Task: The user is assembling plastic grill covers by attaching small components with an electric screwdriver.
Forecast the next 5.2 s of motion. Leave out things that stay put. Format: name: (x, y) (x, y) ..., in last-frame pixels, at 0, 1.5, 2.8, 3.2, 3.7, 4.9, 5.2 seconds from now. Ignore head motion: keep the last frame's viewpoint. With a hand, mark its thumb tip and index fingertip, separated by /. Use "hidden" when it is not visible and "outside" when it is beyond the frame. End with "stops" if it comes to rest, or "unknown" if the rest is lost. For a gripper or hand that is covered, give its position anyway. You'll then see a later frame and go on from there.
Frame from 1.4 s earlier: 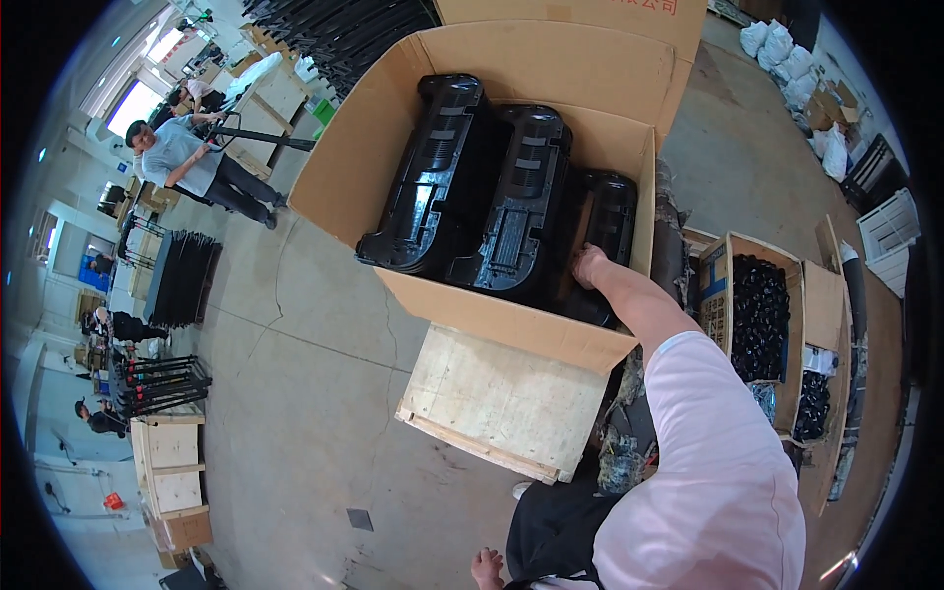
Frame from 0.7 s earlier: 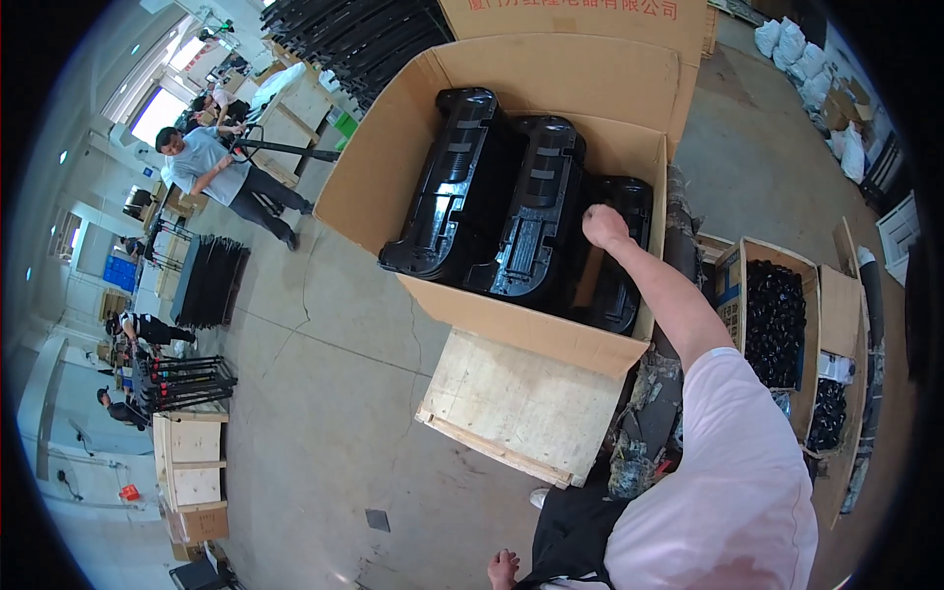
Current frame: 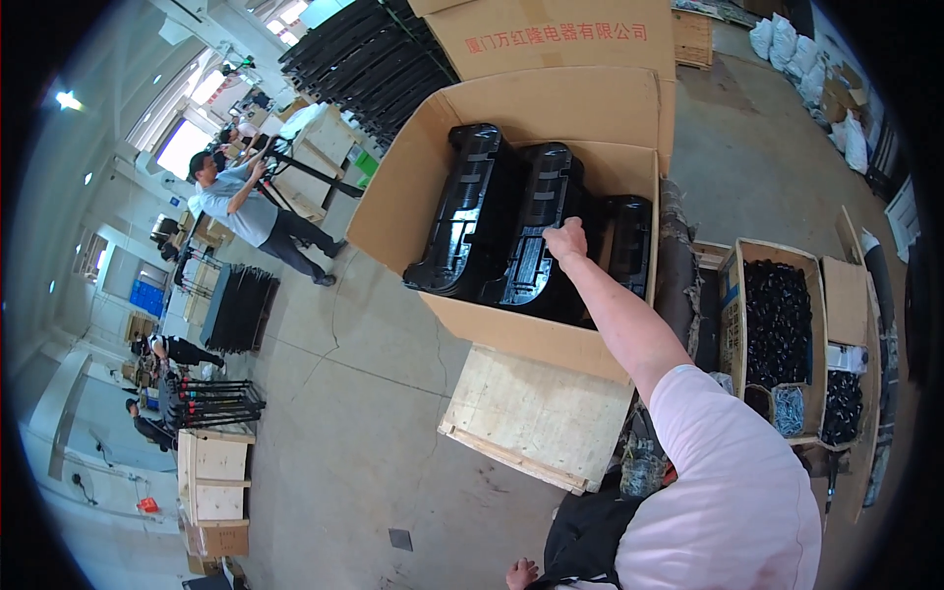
black plastic vented grill cover: (538, 224) (560, 534) (780, 343) (770, 283) stops
black plastic vented grill cover: hidden (566, 513) (774, 348) (775, 347) (765, 346) stops
left hand: (529, 565)/(524, 561) (618, 555)/(590, 519) (770, 472)/(759, 457) (767, 479)/(751, 468) (778, 463)/(766, 451) (752, 386)/(744, 354) (746, 379)/(735, 356)
right hand: (546, 232)/(564, 225) (634, 575)/(622, 537) (805, 373)/(798, 326) (795, 314)/(783, 272) (794, 375)/(782, 333) (812, 463)/(813, 446) (811, 465)/(811, 449)

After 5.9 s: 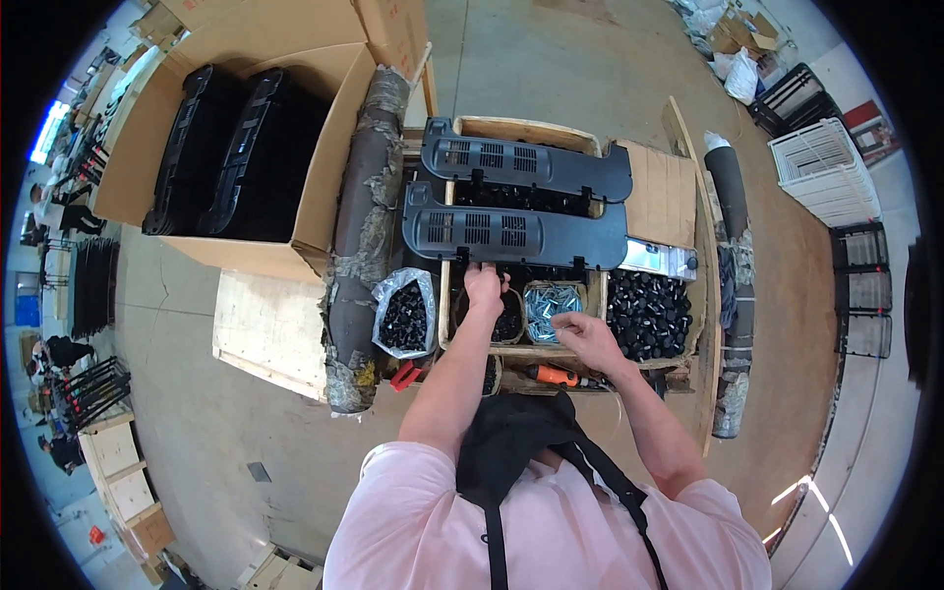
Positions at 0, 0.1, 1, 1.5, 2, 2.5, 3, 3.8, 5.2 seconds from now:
handful of small black plastic clips: (501, 280) (488, 285) (483, 292) (488, 308) (459, 359) (463, 354) (463, 354) (518, 315) (563, 261)
left hand: (487, 257)/(489, 256) (478, 261)/(485, 260) (469, 271)/(483, 275) (485, 293)/(492, 288) (456, 335)/(472, 341) (461, 331)/(478, 336) (464, 331)/(479, 337) (525, 304)/(529, 294) (564, 270)/(563, 253)
right hand: (557, 333)/(554, 321) (547, 320)/(543, 312) (541, 286)/(539, 280) (511, 318)/(510, 306) (540, 300)/(551, 282) (553, 330)/(553, 307) (553, 303)/(556, 301) (560, 301)/(555, 302) (580, 267)/(579, 261)

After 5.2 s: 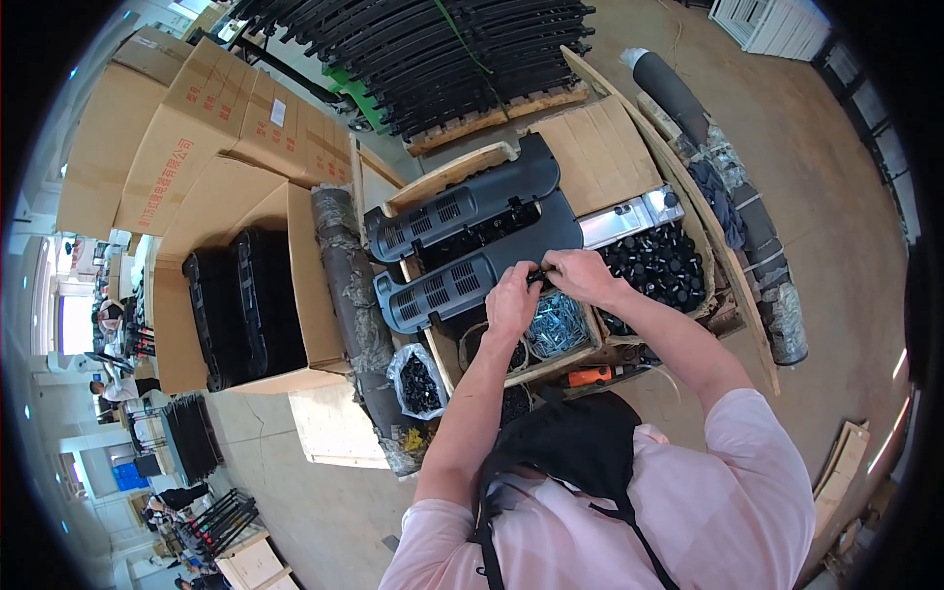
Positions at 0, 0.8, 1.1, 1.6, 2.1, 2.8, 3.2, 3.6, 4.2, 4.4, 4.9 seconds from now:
handful of small black plastic clips: (534, 276) hidden hidden (509, 335) (511, 338) (500, 340) (472, 343) (439, 317) (442, 332) (444, 337) (447, 350)
handful of silver bolts: hidden hidden hidden (558, 302) (527, 310) (513, 331) (483, 335) hidden hidden hidden (479, 319)
left hand: (538, 284)/(531, 268) (513, 301)/(520, 298) (515, 318)/(520, 313) (518, 331)/(520, 325) (522, 340)/(514, 331) (509, 347)/(503, 331) (477, 348)/(471, 330) (443, 327)/(435, 312) (435, 328)/(428, 311) (424, 335)/(419, 318) (436, 331)/(452, 333)
right hand: (552, 273)/(551, 267) (567, 282)/(558, 275) (569, 279)/(560, 264) (561, 292)/(550, 287) (527, 307)/(532, 316) (512, 329)/(516, 330) (487, 336)/(485, 334) (454, 315)/(457, 307) (458, 314)/(454, 308) (460, 317)/(453, 312) (478, 309)/(471, 304)

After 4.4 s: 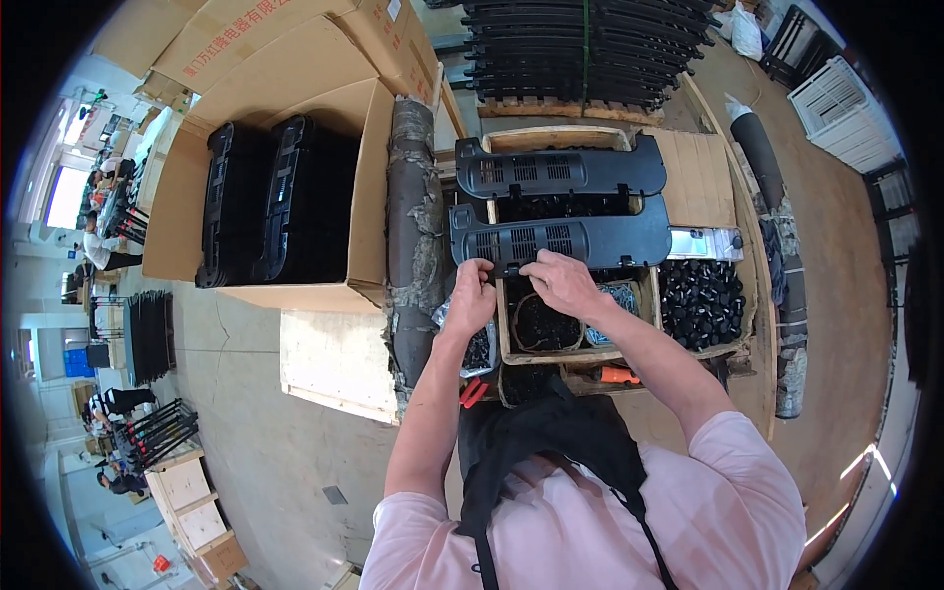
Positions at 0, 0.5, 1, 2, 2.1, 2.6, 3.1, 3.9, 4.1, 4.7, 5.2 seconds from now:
handful of small black plastic clips: (514, 294) (514, 308) (540, 305) (548, 274) (548, 265) (521, 195) (513, 193) (585, 233) (607, 239) (618, 222) (619, 193)
handful of silver bolts: hidden (554, 287) (557, 287) (558, 273) (556, 265) hidden hidden (603, 221) (618, 231) (629, 225) hidden
left hand: (486, 286)/(486, 267) (510, 285)/(523, 292) (536, 287)/(549, 295) (551, 284)/(544, 270) (549, 274)/(542, 259) (522, 206)/(518, 188) (509, 203)/(506, 181) (596, 241)/(584, 231) (618, 245)/(602, 235) (628, 231)/(620, 220) (619, 204)/(621, 186)
right hand: (538, 279)/(531, 271) (558, 277)/(549, 270) (563, 275)/(558, 270) (565, 275)/(568, 271) (564, 268)/(566, 264) (537, 195)/(539, 194) (534, 194)/(535, 190) (612, 210)/(608, 205) (627, 220)/(623, 215) (634, 224)/(631, 224) (633, 195)/(634, 194)

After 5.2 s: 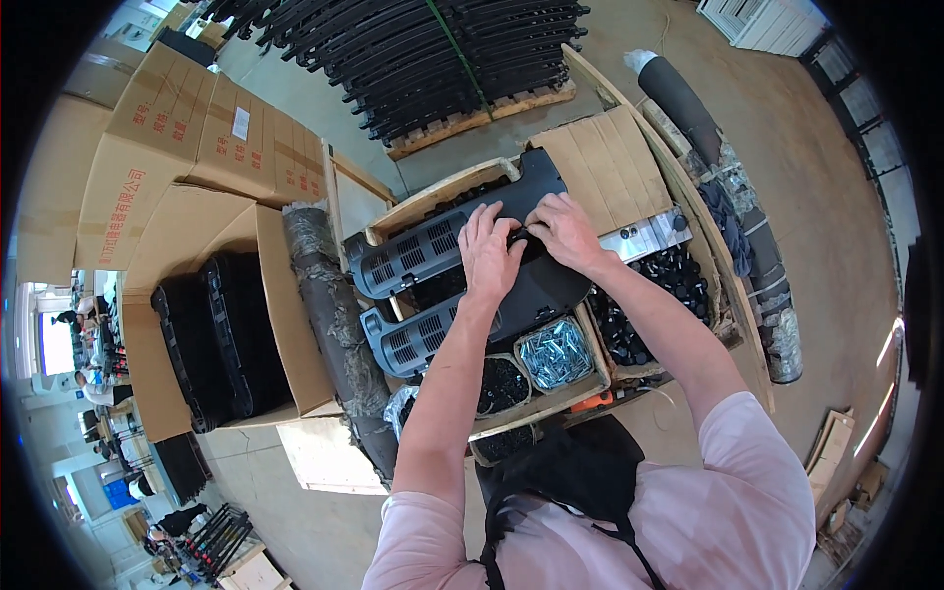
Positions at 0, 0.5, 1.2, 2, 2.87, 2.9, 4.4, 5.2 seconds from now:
orange electric screwdriver: (594, 400) (594, 400) (594, 400) (594, 400) (594, 400) (594, 400) (622, 462) (582, 405)
left hand: (522, 246)/(516, 226) (518, 246)/(512, 219) (475, 266)/(453, 206) (512, 390)/(511, 377) (516, 388)/(507, 362) (515, 388)/(506, 363) (498, 356)/(510, 358) (488, 362)/(496, 364)
right hand: (534, 229)/(535, 227) (534, 230)/(534, 225) (580, 271)/(586, 248) (589, 264)/(598, 241) (602, 405)/(599, 405) (596, 405)/(593, 406) (597, 446)/(611, 410) (557, 401)/(563, 357)

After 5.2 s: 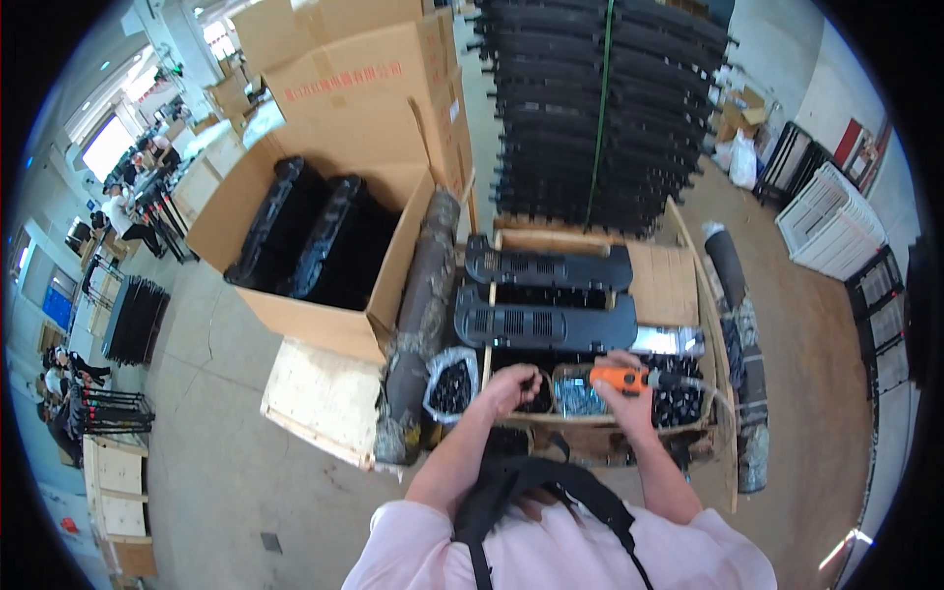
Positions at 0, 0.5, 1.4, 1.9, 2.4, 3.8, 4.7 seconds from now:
orange electric screwdriver: (624, 379) (608, 375) (621, 377) (638, 372) (642, 370) (662, 385) (656, 375)
handful of small black screws: (528, 383) (535, 380) (556, 377) (563, 384) (554, 396) (559, 371) (577, 384)
left hand: (533, 369)/(538, 373) (534, 364)/(541, 365) (550, 362)/(557, 362) (562, 369)/(568, 370) (553, 379)/(560, 383) (565, 357)/(567, 359) (577, 364)/(585, 371)
right hand: (598, 385)/(612, 356) (586, 379)/(598, 353) (601, 378)/(615, 356) (619, 374)/(632, 355) (626, 374)/(636, 355) (646, 388)/(656, 368) (638, 378)/(649, 356)

